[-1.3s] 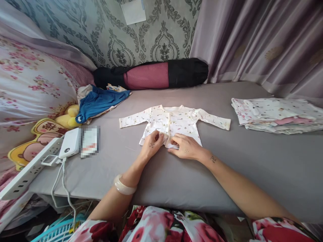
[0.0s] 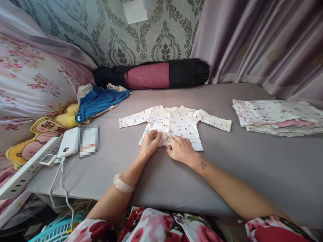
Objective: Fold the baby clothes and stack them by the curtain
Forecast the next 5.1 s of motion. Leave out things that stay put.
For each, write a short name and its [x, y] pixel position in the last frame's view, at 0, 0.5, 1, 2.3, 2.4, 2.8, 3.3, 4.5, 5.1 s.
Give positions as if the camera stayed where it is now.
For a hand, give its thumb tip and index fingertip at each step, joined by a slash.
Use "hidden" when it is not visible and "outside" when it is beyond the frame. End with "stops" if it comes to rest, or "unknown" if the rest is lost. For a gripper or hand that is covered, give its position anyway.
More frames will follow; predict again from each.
left hand: [163, 132]/[161, 137] [170, 141]/[170, 142] [140, 134]/[140, 134] [171, 134]/[174, 128] [174, 133]/[176, 126] [176, 132]/[175, 124] [176, 131]/[173, 123] [175, 129]/[165, 120] [174, 129]/[161, 119]
right hand: [170, 147]/[171, 146] [179, 134]/[181, 136] [203, 133]/[202, 138] [180, 134]/[178, 127] [177, 135]/[177, 126] [177, 123]/[178, 115] [184, 106]/[182, 108] [164, 106]/[163, 106] [165, 107]/[164, 102]

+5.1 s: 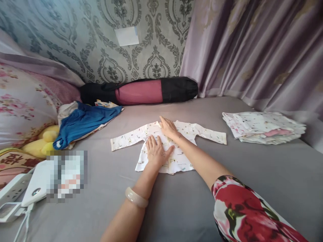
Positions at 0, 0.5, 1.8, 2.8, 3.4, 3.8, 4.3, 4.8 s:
left hand: [172, 146]/[158, 136] [179, 154]/[175, 142] [190, 134]/[190, 128] [196, 137]/[190, 126] [192, 137]/[187, 123] [163, 128]/[164, 124] [159, 132]/[161, 125] [162, 129]/[163, 126]
right hand: [161, 123]/[159, 118] [187, 132]/[190, 126] [219, 136]/[222, 135] [205, 110]/[203, 110] [194, 115]/[192, 115] [186, 118]/[184, 118] [176, 120]/[175, 122] unknown

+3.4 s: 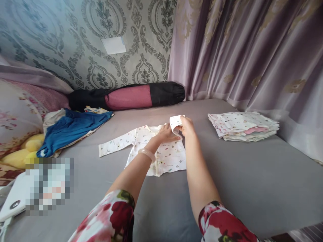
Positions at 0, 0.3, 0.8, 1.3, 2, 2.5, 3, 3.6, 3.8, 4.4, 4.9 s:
left hand: [179, 138]/[176, 126] [152, 131]/[153, 127] [148, 135]/[150, 129] [150, 132]/[152, 129] [149, 136]/[152, 133] [149, 136]/[152, 134] [150, 136]/[152, 133] [157, 138]/[159, 134] [158, 139]/[160, 134] [156, 137]/[155, 131] [154, 136]/[152, 130]
right hand: [180, 117]/[178, 117] [173, 121]/[171, 120] [164, 123]/[163, 125] unknown

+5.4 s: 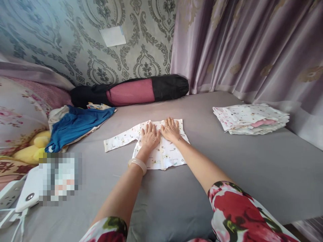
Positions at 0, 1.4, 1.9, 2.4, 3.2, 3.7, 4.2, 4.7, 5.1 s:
left hand: [159, 131]/[155, 125] [158, 132]/[155, 125] [155, 131]/[152, 126] [156, 133]/[152, 124] [142, 130]/[144, 127] [110, 139]/[105, 139] [111, 142]/[109, 141] [105, 125]/[105, 122] [113, 113]/[116, 115]
right hand: [162, 125]/[166, 119] [164, 124]/[171, 119] [164, 124]/[169, 119] [149, 122]/[147, 122] [148, 128]/[148, 123] [143, 129]/[143, 123] [137, 132]/[138, 126] [137, 131]/[139, 125] [134, 131]/[138, 126]

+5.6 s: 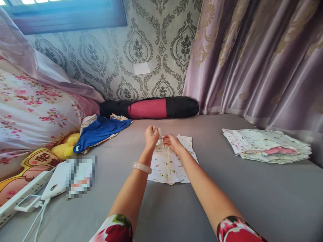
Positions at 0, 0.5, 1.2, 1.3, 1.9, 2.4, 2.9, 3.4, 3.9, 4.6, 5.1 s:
left hand: [156, 129]/[157, 131] [166, 143]/[166, 138] [166, 144]/[161, 139] [166, 144]/[161, 139] [168, 144]/[167, 139] [167, 143]/[164, 137] [167, 143]/[163, 137] [166, 143]/[159, 138] [166, 143]/[159, 137] [168, 142]/[164, 136] [166, 143]/[164, 137]
right hand: [169, 134]/[162, 136] [175, 137]/[171, 138] [177, 142]/[175, 135] [177, 142]/[174, 137] [171, 145]/[169, 139] [171, 144]/[171, 138] [172, 144]/[171, 139] [175, 143]/[179, 138] [176, 143]/[181, 138] [174, 141]/[175, 136] [172, 144]/[171, 138]

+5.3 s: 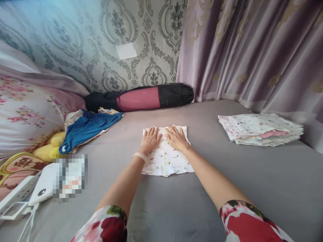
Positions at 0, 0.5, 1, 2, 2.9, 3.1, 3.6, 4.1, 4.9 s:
white patterned baby shirt: [165, 150] [165, 150] [165, 150] [165, 150] [165, 151] [165, 150] [165, 138] [166, 134] [165, 134]
left hand: [161, 134]/[158, 128] [162, 148]/[162, 138] [159, 154]/[160, 143] [140, 158]/[138, 150] [141, 166]/[144, 160] [142, 156]/[144, 154] [141, 140]/[142, 138] [146, 138]/[148, 131] [158, 134]/[157, 132]
right hand: [167, 135]/[166, 129] [166, 151]/[163, 141] [170, 157]/[167, 145] [198, 152]/[193, 149] [195, 169]/[190, 162] [193, 157]/[191, 154] [190, 142]/[189, 137] [187, 137]/[184, 130] [175, 132]/[172, 129]

